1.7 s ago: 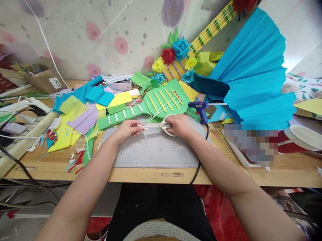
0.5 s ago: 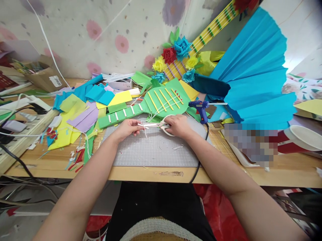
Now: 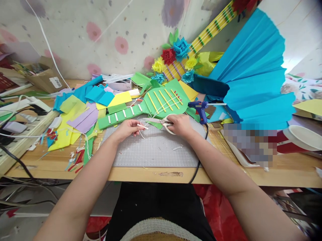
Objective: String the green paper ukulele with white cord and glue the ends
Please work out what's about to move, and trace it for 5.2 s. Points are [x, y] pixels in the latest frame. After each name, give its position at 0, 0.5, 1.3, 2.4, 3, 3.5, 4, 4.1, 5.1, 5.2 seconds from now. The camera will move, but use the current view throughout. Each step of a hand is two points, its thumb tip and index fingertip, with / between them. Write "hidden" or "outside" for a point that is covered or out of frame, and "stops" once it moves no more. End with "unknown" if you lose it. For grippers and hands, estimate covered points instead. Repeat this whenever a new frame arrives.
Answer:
white-handled scissors: [164, 123] [168, 124] [168, 130] [167, 126] stops
small white stick with white cord strings: [142, 127] [141, 124] [138, 122] [119, 116] [111, 120] [106, 123] [103, 124] [102, 124] hidden hidden
left hand: [146, 128]/[143, 127] [145, 125]/[141, 124] [141, 123]/[139, 119] [121, 114]/[119, 110] [116, 119]/[116, 114] [114, 123]/[109, 118] [111, 124]/[106, 121] [111, 124]/[106, 121] [106, 125]/[100, 121] [106, 125]/[100, 122]
right hand: [167, 124]/[169, 125] [172, 126]/[173, 126] [168, 127]/[167, 125] [170, 110]/[167, 108] [169, 109]/[167, 109] [170, 112]/[171, 105] [170, 112]/[170, 106] [170, 112]/[170, 106] [104, 127]/[101, 114] [104, 128]/[101, 116]

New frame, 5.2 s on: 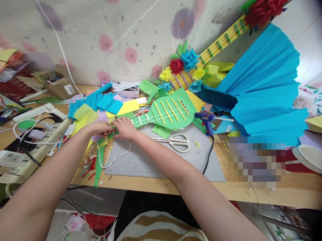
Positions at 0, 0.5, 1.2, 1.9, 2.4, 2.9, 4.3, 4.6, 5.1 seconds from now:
green paper ukulele: [158, 115] [157, 115] [157, 114] [155, 110] [157, 103] [166, 101] [165, 108] stops
small white stick with white cord strings: hidden [108, 130] [108, 130] hidden hidden hidden [132, 125] [132, 125] [129, 128]
left hand: [116, 134]/[111, 131] [110, 135]/[109, 127] [114, 135]/[109, 127] [114, 134]/[103, 129] [122, 130]/[110, 126] [140, 132]/[132, 125] [141, 130]/[131, 125] [140, 130]/[131, 125] [134, 133]/[127, 125]
right hand: [114, 136]/[111, 125] [113, 135]/[112, 126] [114, 135]/[113, 126] [116, 135]/[110, 125] [122, 126]/[117, 122] [142, 130]/[132, 124] [142, 129]/[139, 125] stops

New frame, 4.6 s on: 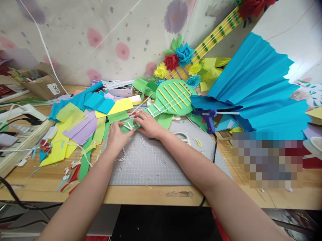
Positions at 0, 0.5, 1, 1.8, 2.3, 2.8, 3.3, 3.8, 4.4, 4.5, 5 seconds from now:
small white stick with white cord strings: [125, 125] [121, 128] [122, 130] [122, 131] [121, 131] [121, 130] [121, 125] [123, 123] [122, 123] [122, 123] [120, 125]
left hand: [134, 130]/[123, 125] [127, 133]/[119, 125] [128, 136]/[120, 128] [126, 136]/[120, 127] [126, 136]/[119, 128] [126, 136]/[119, 127] [123, 130]/[120, 120] [126, 128]/[121, 119] [125, 129]/[121, 119] [125, 129]/[120, 119] [126, 131]/[121, 122]
right hand: [137, 128]/[133, 124] [138, 129]/[133, 123] [138, 122]/[137, 121] [172, 117]/[167, 118] [178, 129]/[173, 129] [177, 129]/[172, 130] [171, 125]/[167, 126] [126, 127]/[125, 127] [126, 126]/[125, 128] [126, 125]/[124, 125] [127, 124]/[125, 120]

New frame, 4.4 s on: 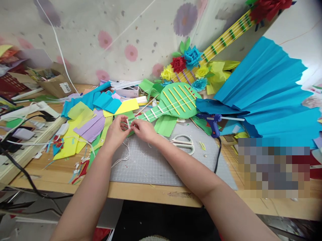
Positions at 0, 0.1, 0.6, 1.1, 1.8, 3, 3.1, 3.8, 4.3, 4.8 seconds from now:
small white stick with white cord strings: [128, 123] [128, 123] [127, 125] [126, 128] [126, 128] [126, 129] [126, 128] [124, 129] stops
large blue pleated paper fan: [264, 96] [264, 96] [264, 96] [264, 96] [264, 96] [264, 96] [264, 96] [270, 89] [268, 91] [267, 91]
left hand: [132, 129]/[127, 119] [132, 129]/[127, 119] [132, 131]/[127, 122] [130, 134]/[127, 127] [132, 134]/[125, 127] [131, 133]/[124, 127] [131, 133]/[124, 127] [129, 133]/[123, 127] stops
right hand: [132, 126]/[131, 127] [132, 125]/[130, 125] [134, 124]/[131, 120] [135, 124]/[132, 121] [136, 124]/[132, 123] [210, 103]/[206, 103] [226, 95]/[224, 94] [237, 104]/[234, 104] [215, 108]/[219, 104] [219, 112]/[219, 113]

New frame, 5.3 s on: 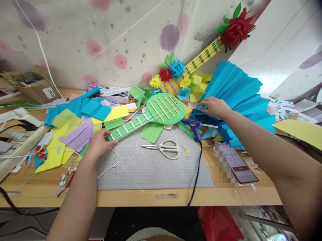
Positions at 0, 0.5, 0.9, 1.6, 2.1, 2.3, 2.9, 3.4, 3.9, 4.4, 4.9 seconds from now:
small white stick with white cord strings: [112, 137] [113, 134] [113, 134] [114, 131] [118, 132] [118, 132] [119, 132] [120, 133] [119, 132] [117, 135] [120, 135]
left hand: [117, 141]/[111, 135] [118, 139]/[111, 132] [118, 139]/[112, 132] [118, 136]/[113, 127] [121, 137]/[117, 128] [122, 137]/[117, 128] [124, 138]/[118, 128] [124, 138]/[118, 129] [123, 138]/[118, 128] [121, 137]/[117, 133] [122, 136]/[119, 134]
right hand: [200, 108]/[198, 106] [183, 131]/[186, 134] [192, 131]/[199, 128] [168, 136]/[170, 137] [121, 132]/[120, 132] [120, 134]/[119, 134] [121, 133]/[120, 133] [122, 133]/[122, 133] stops

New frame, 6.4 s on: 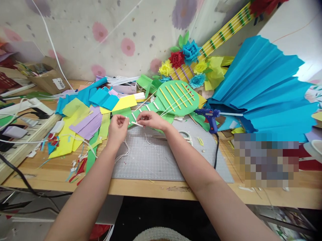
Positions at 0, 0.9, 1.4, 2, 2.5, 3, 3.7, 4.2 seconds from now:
left hand: [130, 118]/[125, 119] [136, 123]/[131, 121] [138, 123]/[132, 122] [139, 127]/[138, 123] [138, 126]/[138, 126] [136, 127]/[135, 129] [138, 125]/[137, 126] [140, 126]/[138, 128]

